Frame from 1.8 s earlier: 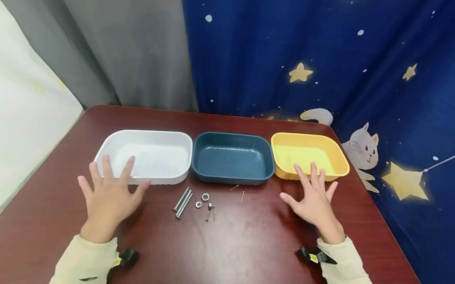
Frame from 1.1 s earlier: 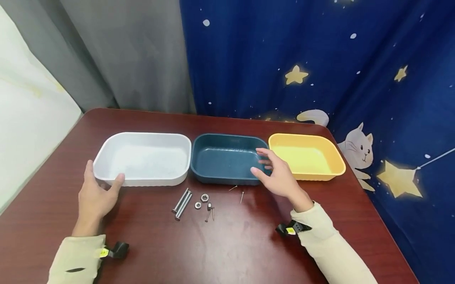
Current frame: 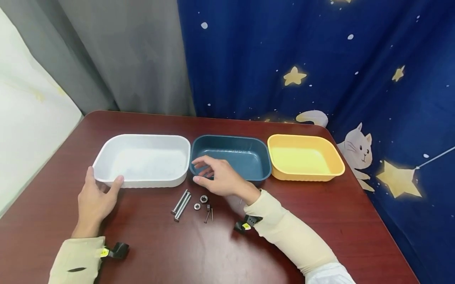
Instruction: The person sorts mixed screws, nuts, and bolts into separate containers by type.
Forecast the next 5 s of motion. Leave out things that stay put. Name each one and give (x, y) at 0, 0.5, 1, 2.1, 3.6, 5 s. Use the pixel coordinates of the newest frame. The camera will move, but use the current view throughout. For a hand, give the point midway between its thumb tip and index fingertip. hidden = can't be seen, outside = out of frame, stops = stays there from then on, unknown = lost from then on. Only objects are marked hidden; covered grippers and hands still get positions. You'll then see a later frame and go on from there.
long silver bolt: (180, 201) (180, 201) (180, 201) (173, 203) (167, 195) (163, 159)
right hand: (189, 173) (172, 187) (166, 200) (173, 206) (162, 197) (155, 155)

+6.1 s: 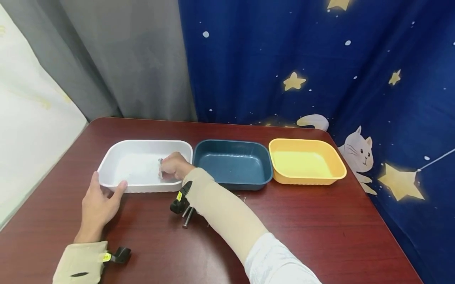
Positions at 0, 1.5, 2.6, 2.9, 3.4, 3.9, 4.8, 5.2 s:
right hand: (156, 169) (155, 164) (177, 200) (180, 207) (186, 208) stops

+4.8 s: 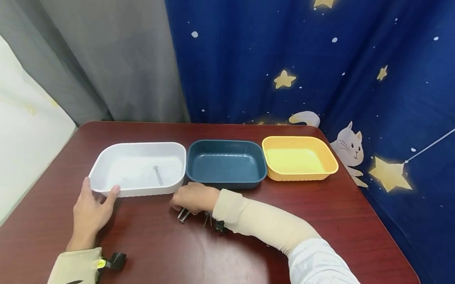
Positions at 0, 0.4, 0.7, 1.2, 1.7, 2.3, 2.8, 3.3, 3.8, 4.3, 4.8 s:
long silver bolt: (182, 211) (181, 211) (177, 210) (171, 204) (163, 193) (157, 175) (157, 169) (160, 168) (163, 170) (162, 168) (144, 170)
right hand: (184, 208) (183, 208) (181, 209) (170, 209) (155, 197) (147, 175) (146, 164) (152, 158) stops

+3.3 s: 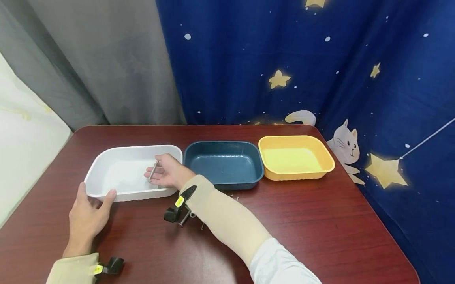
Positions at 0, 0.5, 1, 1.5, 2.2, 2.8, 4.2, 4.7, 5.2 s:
long silver bolt: (153, 171) (155, 174) (153, 172) (142, 180) stops
right hand: (148, 162) (149, 163) (146, 162) (145, 162) (144, 158) (145, 163) (171, 212) (177, 220) (181, 221)

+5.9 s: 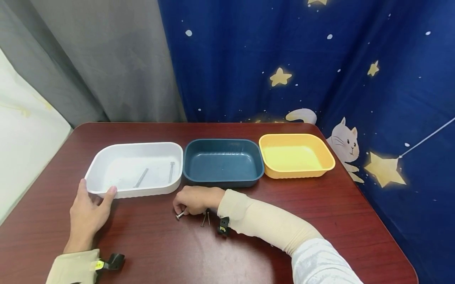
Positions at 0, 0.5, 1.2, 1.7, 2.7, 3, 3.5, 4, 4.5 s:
long silver bolt: (183, 213) (176, 207) (162, 194) (162, 181) (159, 167) (157, 168) (158, 173) (144, 176) (144, 176)
right hand: (180, 214) (172, 209) (153, 194) (150, 175) (154, 159) (152, 159) (152, 161) (152, 161) (150, 156)

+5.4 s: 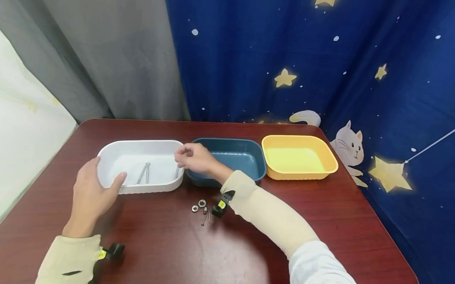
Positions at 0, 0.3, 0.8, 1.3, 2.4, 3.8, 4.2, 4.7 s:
thin silver nail: (239, 199) (239, 199) (239, 199) (239, 199) (234, 200) (224, 160) (227, 157) (231, 158)
left hand: (103, 166) (134, 161) (177, 169) (194, 177) stops
right hand: (170, 157) (189, 159) (214, 174) (227, 195) (229, 201) (219, 162) (224, 158) (228, 158)

